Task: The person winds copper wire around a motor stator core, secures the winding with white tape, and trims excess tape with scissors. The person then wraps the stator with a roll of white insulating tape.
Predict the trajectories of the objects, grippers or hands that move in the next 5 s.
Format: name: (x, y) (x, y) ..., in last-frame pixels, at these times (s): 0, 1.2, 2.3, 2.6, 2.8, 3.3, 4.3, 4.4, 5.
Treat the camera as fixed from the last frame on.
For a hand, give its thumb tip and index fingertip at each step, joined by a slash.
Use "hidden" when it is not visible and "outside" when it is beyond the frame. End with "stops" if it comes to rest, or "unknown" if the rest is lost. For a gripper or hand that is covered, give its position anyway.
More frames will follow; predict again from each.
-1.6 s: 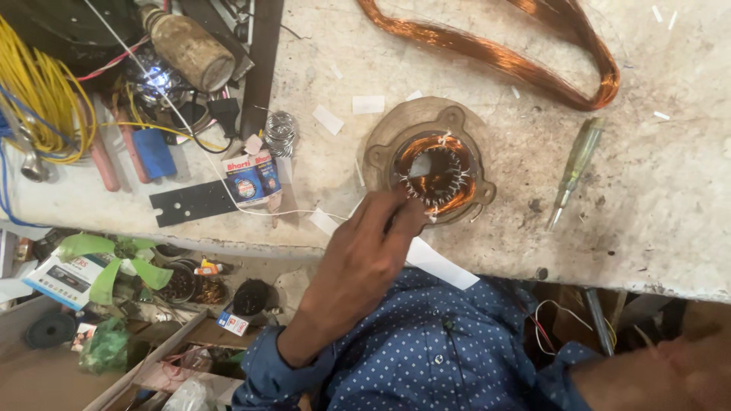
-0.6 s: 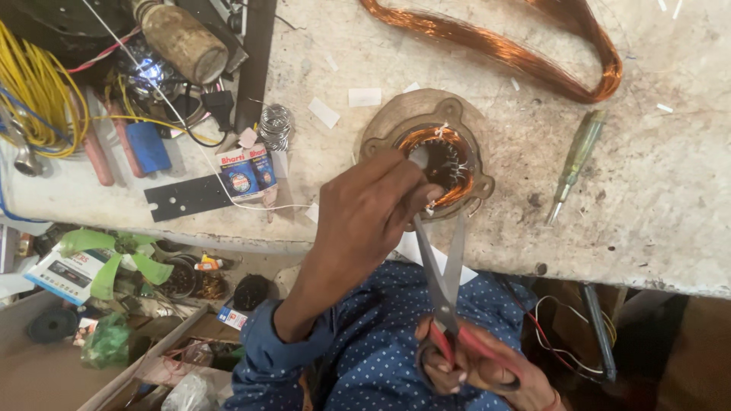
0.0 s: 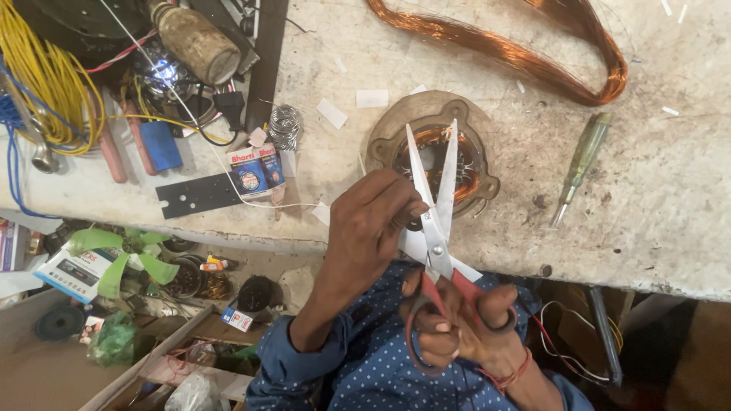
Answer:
metal stator with copper windings: (441, 167) (441, 167) (438, 162) (447, 157) (443, 147) (444, 174) (439, 157) (439, 154) (446, 169)
red-handled scissors: (437, 251) (688, 174) stops
left hand: (423, 205)/(413, 197) (457, 227)/(450, 223) (435, 211)/(439, 200) (472, 216)/(449, 164) (445, 192)/(431, 130) (406, 194)/(427, 148) (443, 223)/(439, 157) (443, 218)/(440, 157) (441, 221)/(436, 187)
right hand: (514, 289)/(408, 292) (608, 214)/(641, 190) (530, 213)/(554, 194) (535, 217)/(568, 201) (494, 230)/(538, 186) (428, 229)/(476, 179) (463, 183)/(461, 160) (463, 181)/(457, 163) (456, 221)/(453, 189)

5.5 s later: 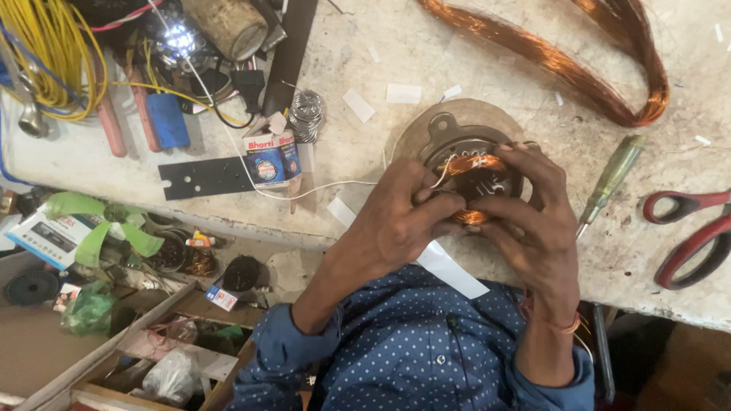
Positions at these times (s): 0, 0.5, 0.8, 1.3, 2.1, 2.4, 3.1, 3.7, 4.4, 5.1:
left hand: (452, 236)/(458, 203) (446, 233)/(459, 213) (447, 234)/(457, 216) (471, 248)/(460, 209) (461, 226)/(462, 220) (462, 234)/(463, 231) (458, 242)/(464, 238) (489, 251)/(490, 204) (458, 215)/(466, 199) (457, 215)/(462, 202)
right hand: (469, 225)/(473, 203) (474, 226)/(483, 205) (477, 225)/(484, 212) (470, 220)/(485, 203) (471, 223)/(480, 210) (474, 219)/(482, 209) (471, 217)/(479, 206) (491, 243)/(524, 206) (527, 211)/(532, 212) (490, 231)/(490, 223)

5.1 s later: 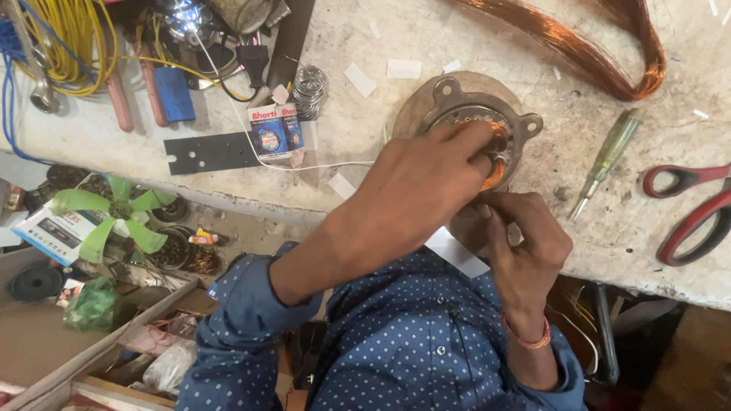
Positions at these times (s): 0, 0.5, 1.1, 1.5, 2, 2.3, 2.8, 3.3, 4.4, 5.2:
white binding string: (260, 162) (259, 162) (260, 163) (261, 163) (260, 162) (261, 162) (261, 164) (290, 123) (319, 113) (321, 109)
left hand: (457, 187)/(462, 173) (466, 190)/(463, 185) (459, 190)/(465, 174) (461, 198)/(462, 176) (444, 191)/(454, 177) (429, 197)/(452, 180) (429, 195)/(441, 176) (468, 211)/(476, 194) (471, 227)/(476, 201) (456, 209)/(457, 192)
right hand: (490, 208)/(491, 198) (488, 209)/(494, 201) (488, 211)/(492, 198) (487, 206)/(488, 196) (481, 206)/(487, 192) (457, 206)/(478, 195) (490, 206)/(498, 211) (488, 205)/(496, 197) (485, 211)/(490, 207) (474, 188)/(476, 182)

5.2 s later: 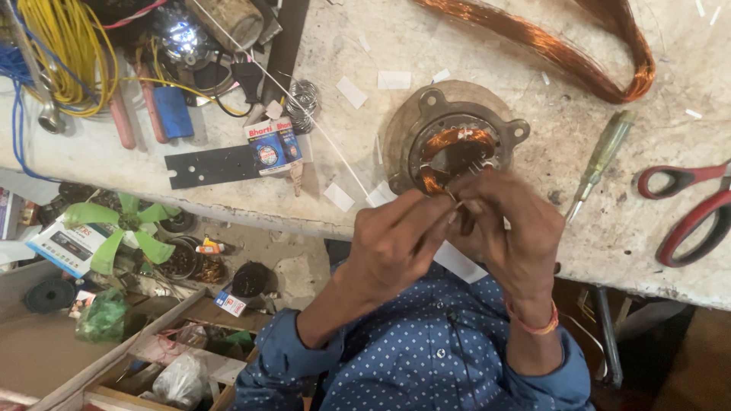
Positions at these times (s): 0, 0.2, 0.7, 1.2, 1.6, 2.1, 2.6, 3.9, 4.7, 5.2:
left hand: (449, 216)/(448, 199) (428, 202)/(439, 183) (459, 218)/(465, 216) (434, 195)/(429, 191) (463, 196)/(426, 194) (463, 186)/(437, 178) (457, 188)/(434, 175) (440, 200)/(457, 175) (423, 164)/(423, 161) (461, 165)/(430, 170)
right hand: (467, 194)/(468, 189) (463, 178)/(459, 171) (466, 229)/(480, 204) (500, 215)/(506, 222) (512, 205)/(502, 208) (512, 187)/(498, 195) (504, 205)/(495, 212) (469, 165)/(464, 159) (495, 196)/(499, 197) (492, 195)/(484, 199)

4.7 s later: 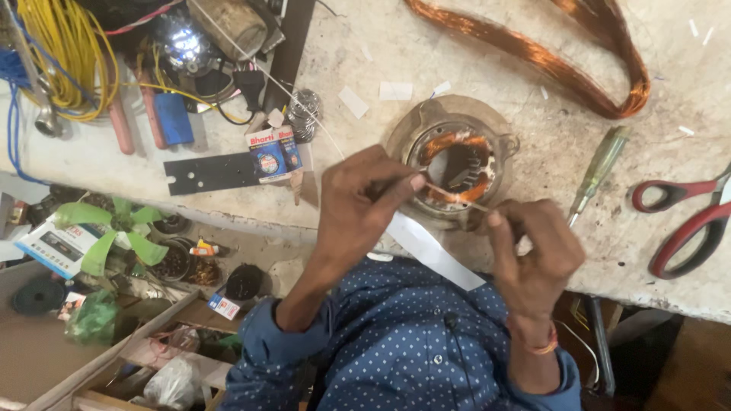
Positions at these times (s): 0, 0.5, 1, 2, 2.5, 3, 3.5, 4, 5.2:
red-handled scissors: (715, 191) (715, 191) (715, 191) outside (693, 168) (713, 176) (477, 291) (473, 296) (453, 257)
white binding string: (318, 123) (323, 126) (320, 127) (288, 123) (301, 129) (297, 134) (307, 128) stops
left hand: (423, 174)/(424, 172) (461, 176)/(431, 181) (462, 188)/(429, 194) (424, 214)/(420, 202) (461, 215)/(450, 186) (436, 220)/(434, 214) (449, 192)/(446, 179) (447, 190)/(445, 180) (428, 203)/(427, 204)
right hand: (494, 207)/(498, 208) (491, 206)/(483, 210) (482, 215)/(483, 213) (666, 213)/(715, 215) (641, 215)/(698, 204) (670, 246)/outside (497, 301)/(447, 297) (541, 348)/(446, 321) (518, 297)/(433, 297)

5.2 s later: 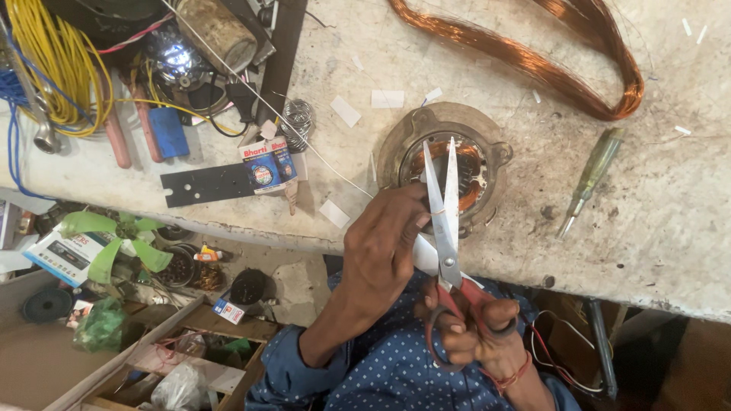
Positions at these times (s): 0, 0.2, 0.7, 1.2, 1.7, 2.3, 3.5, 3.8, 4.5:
red-handled scissors: (449, 264) (445, 264) (540, 263) (715, 157) (706, 157) stops
white binding string: (304, 140) (305, 141) (303, 140) (269, 109) (304, 142) stops
left hand: (421, 210)/(421, 211) (422, 213)/(421, 212) (401, 206)/(405, 202) (366, 131)/(377, 108) (446, 223)/(449, 206) (442, 177)/(446, 173) (427, 170)/(408, 126) (407, 175)/(436, 135) (432, 173)/(437, 138)
right hand: (516, 301)/(432, 301) (520, 308)/(424, 304) (559, 307)/(493, 269) (635, 219)/(715, 195) (510, 197)/(520, 176) (493, 185)/(496, 183) (430, 235)/(446, 194) (435, 229)/(449, 195) (442, 228)/(451, 196)

